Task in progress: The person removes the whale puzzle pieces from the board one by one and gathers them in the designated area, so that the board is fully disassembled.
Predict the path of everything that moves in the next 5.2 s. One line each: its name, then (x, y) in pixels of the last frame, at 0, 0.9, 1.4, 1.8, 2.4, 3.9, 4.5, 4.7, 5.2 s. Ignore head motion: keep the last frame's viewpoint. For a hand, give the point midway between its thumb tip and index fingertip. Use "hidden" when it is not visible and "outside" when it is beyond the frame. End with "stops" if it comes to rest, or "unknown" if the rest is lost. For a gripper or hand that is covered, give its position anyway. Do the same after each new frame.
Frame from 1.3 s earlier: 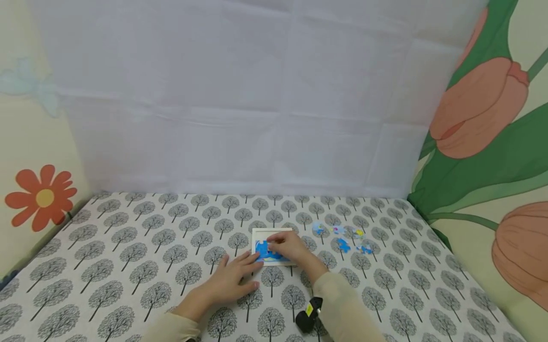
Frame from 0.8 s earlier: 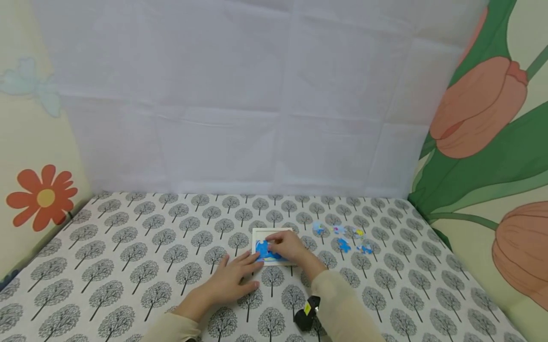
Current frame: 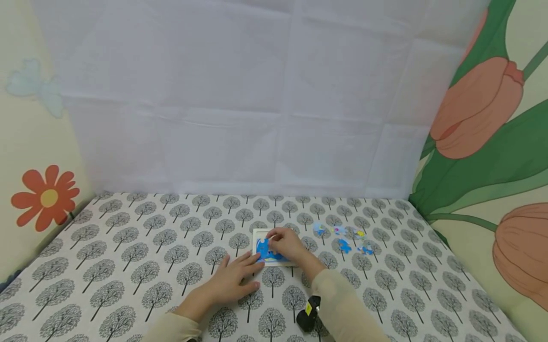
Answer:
blue whale puzzle side piece: (264, 246) (263, 246) (264, 246) (264, 244) (268, 239) (313, 229) (321, 234) (321, 236) (322, 239)
right hand: (250, 239) (250, 239) (250, 239) (252, 237) (256, 232) (299, 224) (306, 229) (306, 231) (307, 234)

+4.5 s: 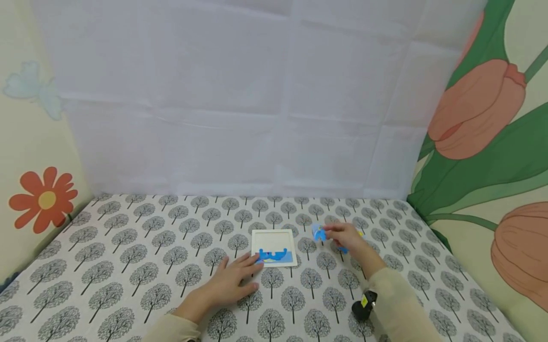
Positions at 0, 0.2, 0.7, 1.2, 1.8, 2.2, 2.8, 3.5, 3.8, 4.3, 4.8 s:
right hand: (305, 229) (305, 231) (306, 235) (306, 236) (306, 236) (306, 236) (305, 234) (290, 235) (283, 238) (276, 248) (273, 251)

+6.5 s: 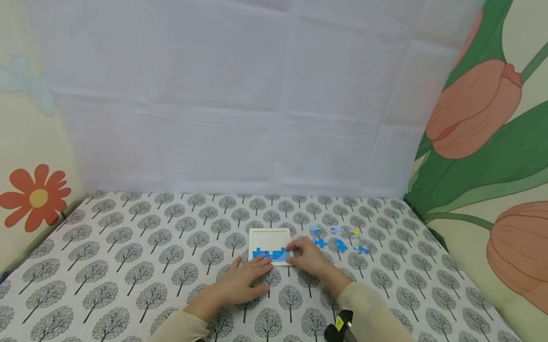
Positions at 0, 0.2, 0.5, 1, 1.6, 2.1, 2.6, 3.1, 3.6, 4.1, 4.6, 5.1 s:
light blue puzzle corner piece: (283, 255) (283, 255) (283, 255) (283, 254) (283, 254) (284, 252) (294, 247) (314, 245) (335, 246) (354, 247) (364, 252) (368, 259)
right hand: (268, 253) (268, 253) (268, 253) (268, 253) (269, 250) (269, 247) (278, 241) (298, 239) (319, 239) (337, 240) (347, 246) (350, 251)

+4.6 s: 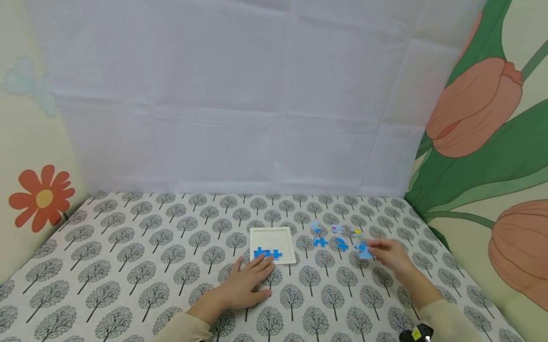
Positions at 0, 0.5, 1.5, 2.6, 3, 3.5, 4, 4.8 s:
light blue puzzle corner piece: (365, 251) (369, 257) (370, 263) stops
right hand: (348, 245) (351, 250) (352, 256) (355, 252) (350, 245) (329, 238) (301, 235) (267, 240)

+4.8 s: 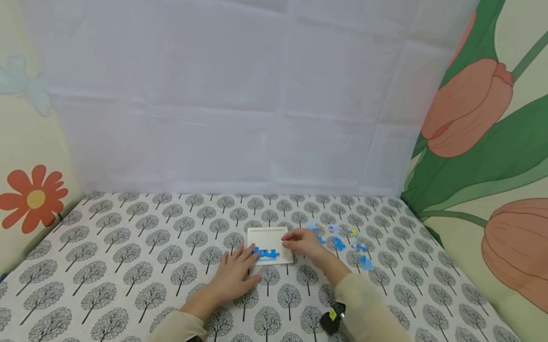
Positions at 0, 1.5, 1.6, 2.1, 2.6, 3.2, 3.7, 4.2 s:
right hand: (265, 240) (256, 250) (256, 250) (256, 250) (255, 248) (256, 248) (257, 246) (260, 243)

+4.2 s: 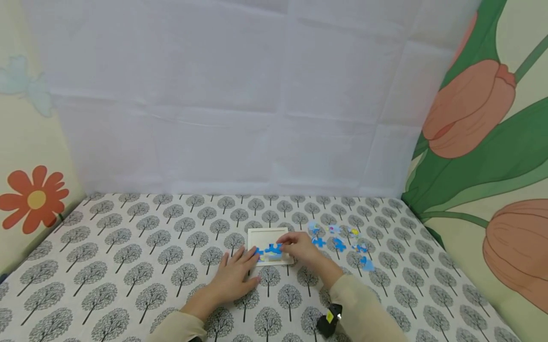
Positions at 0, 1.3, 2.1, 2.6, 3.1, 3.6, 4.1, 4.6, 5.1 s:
blue puzzle edge piece with tabs: (274, 250) (309, 241) (333, 243) (340, 249) (342, 254) (345, 256) stops
right hand: (261, 244) (296, 235) (318, 236) (324, 242) (326, 247) (329, 249) stops

